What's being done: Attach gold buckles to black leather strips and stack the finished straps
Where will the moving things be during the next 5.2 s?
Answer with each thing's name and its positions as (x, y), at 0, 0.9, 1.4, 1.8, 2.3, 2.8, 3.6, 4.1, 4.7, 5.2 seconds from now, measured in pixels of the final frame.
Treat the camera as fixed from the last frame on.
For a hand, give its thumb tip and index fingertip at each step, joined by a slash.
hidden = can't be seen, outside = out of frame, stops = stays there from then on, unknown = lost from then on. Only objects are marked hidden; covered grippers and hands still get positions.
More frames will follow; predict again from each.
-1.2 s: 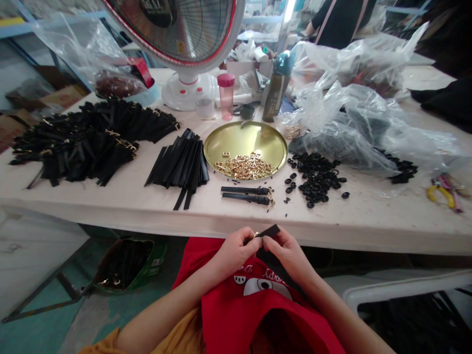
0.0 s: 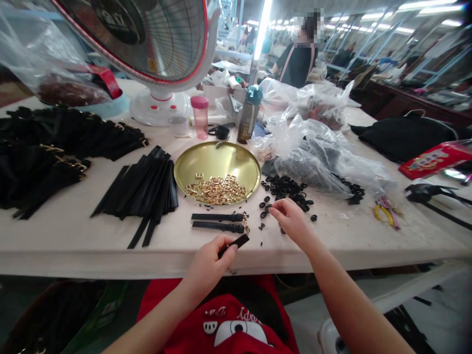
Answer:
black leather strap with gold buckle: (232, 247) (234, 264) (234, 256) (234, 257) (236, 294) (239, 283) (239, 295) (242, 312) (233, 292) (231, 297)
small black keeper loop: (268, 208) (244, 257) (241, 251) hidden hidden hidden hidden hidden hidden hidden
left hand: (237, 246)/(236, 252) (240, 267)/(242, 274) (238, 258)/(241, 257) (229, 264)/(228, 254) (232, 293)/(227, 288) (230, 286)/(232, 284) (235, 308)/(234, 306) (228, 314)/(237, 301) (228, 298)/(234, 293) (225, 308)/(228, 307)
right hand: (269, 212)/(270, 215) (249, 251)/(245, 250) (244, 249)/(245, 247) (246, 252)/(236, 258) (236, 291)/(232, 296) (243, 275)/(242, 283) (241, 276)/(241, 273) (238, 287)/(243, 283) (234, 279)/(237, 281) (231, 301)/(230, 297)

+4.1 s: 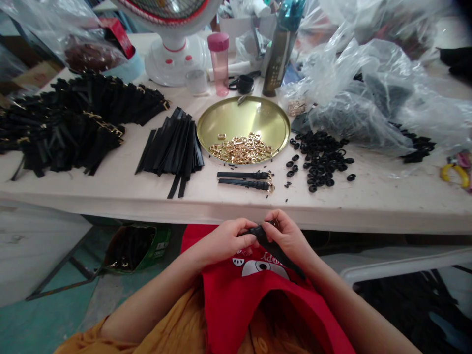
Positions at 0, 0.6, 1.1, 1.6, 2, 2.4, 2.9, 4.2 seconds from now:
black leather strap with gold buckle: (267, 242) (257, 230) (255, 234) (254, 247) (256, 250) (255, 250) (253, 255) (252, 256)
left hand: (255, 240)/(262, 234) (253, 233)/(258, 231) (250, 240)/(253, 241) (254, 250)/(253, 248) (253, 253)/(255, 251) (251, 248)/(253, 252) (253, 259)/(248, 262) (252, 259)/(249, 262)
right hand: (263, 224)/(267, 223) (258, 222)/(260, 223) (256, 237)/(254, 234) (257, 245)/(263, 248) (259, 250)/(263, 252) (259, 250)/(260, 252) (257, 251)/(261, 255) (257, 259)/(255, 261)

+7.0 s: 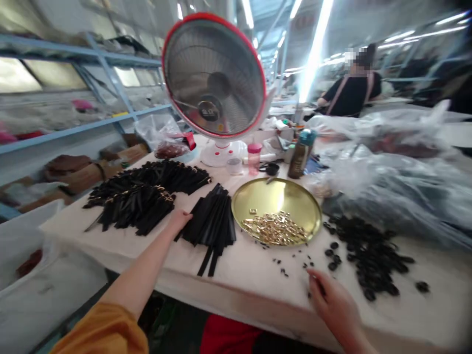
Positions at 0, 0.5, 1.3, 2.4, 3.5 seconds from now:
black leather strip: (188, 216) (305, 324) (307, 288) (310, 302) outside
small black keeper loop: hidden hidden hidden (370, 230) (343, 310)
left hand: (192, 213)/(189, 219) (315, 312)/(310, 308) (319, 284)/(310, 291) (321, 302)/(314, 310) (325, 344)/(330, 342)
right hand: (312, 284)/(309, 275) (338, 291)/(332, 291) (357, 221)/(355, 217) (377, 234)/(375, 234) (347, 309)/(335, 296)

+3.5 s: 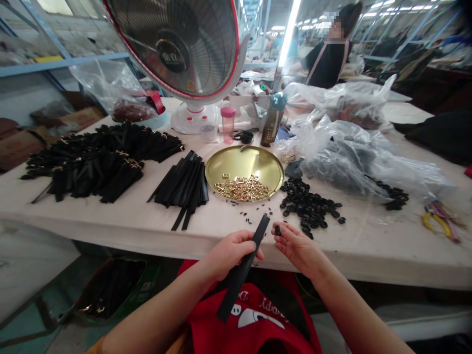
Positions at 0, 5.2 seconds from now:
left hand: (258, 248)/(264, 248) (222, 117)/(220, 120)

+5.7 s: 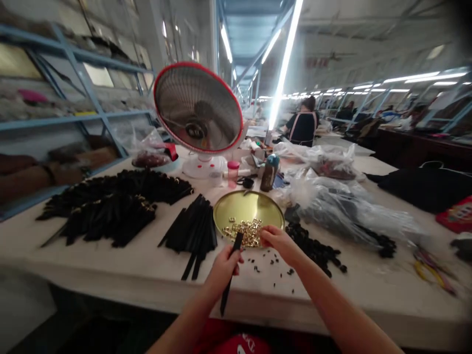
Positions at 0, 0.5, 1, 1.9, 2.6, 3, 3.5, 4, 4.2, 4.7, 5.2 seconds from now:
black leather strip: (231, 269) (229, 274) (242, 278) (251, 280) (251, 296) (255, 302) (249, 280) (253, 283) (254, 286) (260, 290) (263, 293)
gold buckle: (259, 233) (239, 272) (253, 281) (262, 273) (266, 283) (264, 285) (261, 287) (264, 286) (266, 289) (270, 280) (267, 289)
left hand: (243, 254)/(244, 255) (238, 275)/(235, 280) (251, 280)/(248, 286) (262, 278)/(258, 283) (262, 284)/(259, 288) (267, 290)/(263, 293) (260, 280)/(256, 288) (262, 287)/(259, 292) (265, 291)/(261, 294) (262, 294)/(263, 304) (266, 296)/(267, 300)
right hand: (261, 231)/(259, 235) (238, 275)/(239, 278) (253, 283)/(253, 289) (264, 272)/(266, 273) (268, 280)/(269, 282) (267, 284)/(269, 286) (262, 292)/(262, 294) (265, 291)/(266, 288) (265, 293)/(265, 290) (272, 279)/(272, 274) (269, 284)/(268, 285)

